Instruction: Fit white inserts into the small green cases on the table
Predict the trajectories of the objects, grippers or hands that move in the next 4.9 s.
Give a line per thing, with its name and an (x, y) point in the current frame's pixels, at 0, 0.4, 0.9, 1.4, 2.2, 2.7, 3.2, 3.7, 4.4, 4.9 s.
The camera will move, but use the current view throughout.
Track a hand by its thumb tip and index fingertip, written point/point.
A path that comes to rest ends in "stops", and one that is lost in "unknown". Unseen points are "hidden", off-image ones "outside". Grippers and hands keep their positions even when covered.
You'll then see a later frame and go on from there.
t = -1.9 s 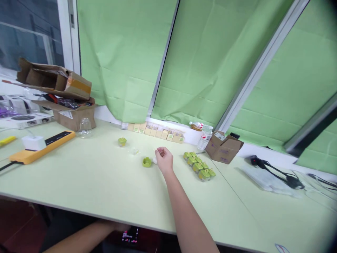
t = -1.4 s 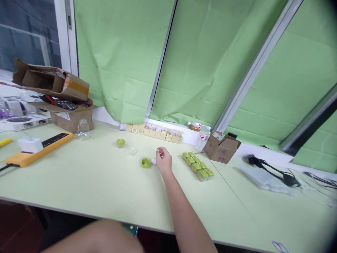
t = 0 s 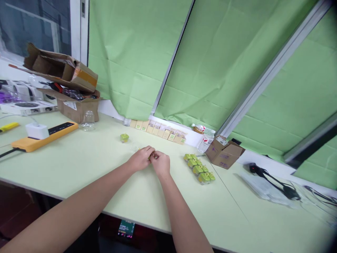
small green case: hidden hidden (149, 155) (149, 156) (152, 153) (155, 156) (158, 151) (154, 150) (150, 147) (150, 149)
left hand: (149, 159)/(155, 156) (148, 159)/(155, 156) (147, 158)/(153, 154) (148, 158)/(154, 155) (153, 156)/(158, 151) (155, 158)/(162, 152) (156, 155)/(157, 152) (154, 149)/(156, 150) (150, 146)/(149, 149) (150, 145)/(149, 148)
right hand: (153, 156)/(151, 157) (152, 156)/(150, 159) (152, 156)/(147, 158) (151, 155)/(148, 155) (154, 152)/(156, 151) (154, 153)/(155, 155) (157, 151)/(157, 151) (154, 149)/(155, 148) (156, 159)/(156, 154) (162, 154)/(159, 149)

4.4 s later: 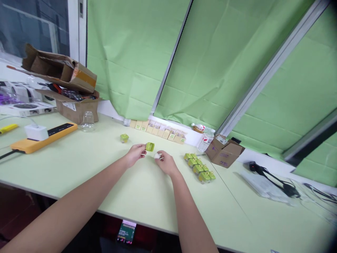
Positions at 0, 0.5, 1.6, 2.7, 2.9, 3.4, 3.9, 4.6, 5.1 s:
white insert: (157, 156) (160, 153) (154, 152) (153, 149) (153, 149) (152, 147) stops
right hand: (156, 159)/(156, 154) (162, 153)/(159, 149) (153, 151)/(155, 149) (152, 154)/(154, 148) (153, 154)/(154, 147) (152, 152)/(155, 144) stops

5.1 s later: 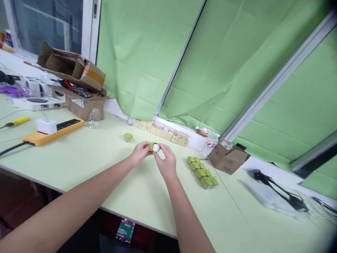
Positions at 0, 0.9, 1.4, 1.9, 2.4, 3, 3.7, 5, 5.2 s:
small green case: (152, 147) (154, 148) (156, 161) (158, 165) (162, 159) (165, 156) (161, 155) (159, 156) (158, 157)
white insert: (156, 148) (157, 148) (156, 157) hidden hidden hidden hidden hidden hidden
clear plastic cover: hidden hidden hidden hidden (142, 146) (150, 153) (154, 157) stops
left hand: (155, 145)/(154, 147) (156, 147)/(156, 148) (157, 155)/(155, 157) (158, 157)/(156, 158) (144, 149)/(145, 141) (151, 160)/(153, 149) (160, 165)/(160, 155) stops
right hand: (158, 153)/(157, 145) (161, 150)/(160, 149) (155, 156)/(155, 154) (157, 159)/(158, 159) (162, 154)/(163, 155) (167, 151)/(168, 154) (162, 149)/(162, 152) (160, 151)/(160, 154) (160, 152)/(160, 155)

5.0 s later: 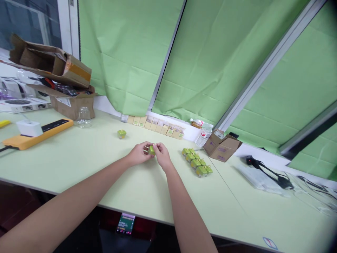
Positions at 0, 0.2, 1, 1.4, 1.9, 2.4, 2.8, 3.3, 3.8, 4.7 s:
small green case: (152, 150) (151, 151) (150, 150) (160, 150) (180, 155) (181, 155) stops
small green case: (122, 133) (122, 133) (122, 133) (122, 133) (122, 133) (121, 133) (130, 138) (151, 148) (160, 145) (153, 147)
clear plastic cover: hidden hidden hidden hidden hidden hidden (130, 142) (148, 150) (141, 146) hidden
left hand: (153, 156)/(154, 148) (154, 156)/(154, 148) (154, 153)/(154, 150) (150, 151)/(150, 148) (148, 152)/(149, 150) (128, 136)/(122, 125) (133, 143)/(131, 136) (151, 156)/(150, 148) (143, 150)/(142, 144) (151, 153)/(157, 147)
right hand: (154, 145)/(155, 148) (153, 146)/(154, 149) (151, 147)/(152, 150) (163, 147)/(162, 148) (185, 152)/(184, 153) (177, 146)/(177, 145) (160, 147)/(159, 146) (154, 145)/(155, 147) (161, 143)/(163, 145) (153, 148)/(153, 148)

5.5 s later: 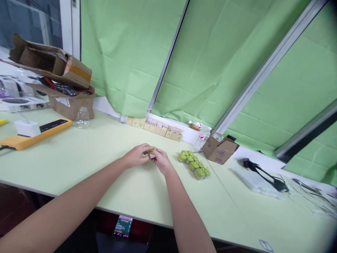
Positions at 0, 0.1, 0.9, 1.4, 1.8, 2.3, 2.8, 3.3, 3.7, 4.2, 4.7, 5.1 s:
small green case: (151, 150) (151, 150) (148, 148) (148, 146) (149, 146) (153, 148) (151, 148) (147, 147) (144, 147) stops
left hand: (149, 156)/(157, 149) (148, 156)/(157, 149) (147, 149)/(150, 145) (148, 148)/(145, 145) (151, 152)/(150, 147) (153, 153)/(153, 147) (151, 154)/(156, 144) (148, 147)/(150, 144) (145, 145)/(146, 145) stops
right hand: (151, 153)/(150, 152) (152, 154)/(150, 151) (150, 151)/(150, 145) (151, 149)/(150, 149) (152, 148)/(150, 149) (153, 148)/(154, 151) (153, 150)/(154, 151) (157, 147)/(156, 149) (160, 148)/(160, 150) (154, 150)/(155, 153) (163, 148)/(164, 147) (159, 148)/(160, 146)

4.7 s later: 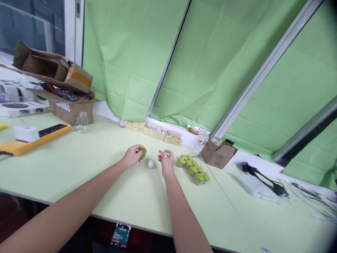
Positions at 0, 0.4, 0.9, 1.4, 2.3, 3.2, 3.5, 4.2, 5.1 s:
small green case: (143, 153) (144, 153) (144, 151) (147, 152) (148, 154) (148, 157) (146, 154) (146, 157) (152, 154)
left hand: (144, 151)/(146, 151) (144, 152)/(146, 151) (147, 150)/(148, 149) (148, 157)/(150, 148) (147, 158)/(152, 150) (146, 159)/(152, 152) (146, 157)/(150, 150) (146, 159)/(152, 153) (151, 161)/(154, 151)
right hand: (163, 153)/(164, 152) (159, 153)/(159, 150) (157, 151)/(157, 149) (155, 149)/(156, 148) (152, 155)/(148, 154) (150, 156)/(147, 157) (150, 155)/(145, 152) (150, 156)/(146, 157) (152, 154)/(154, 153)

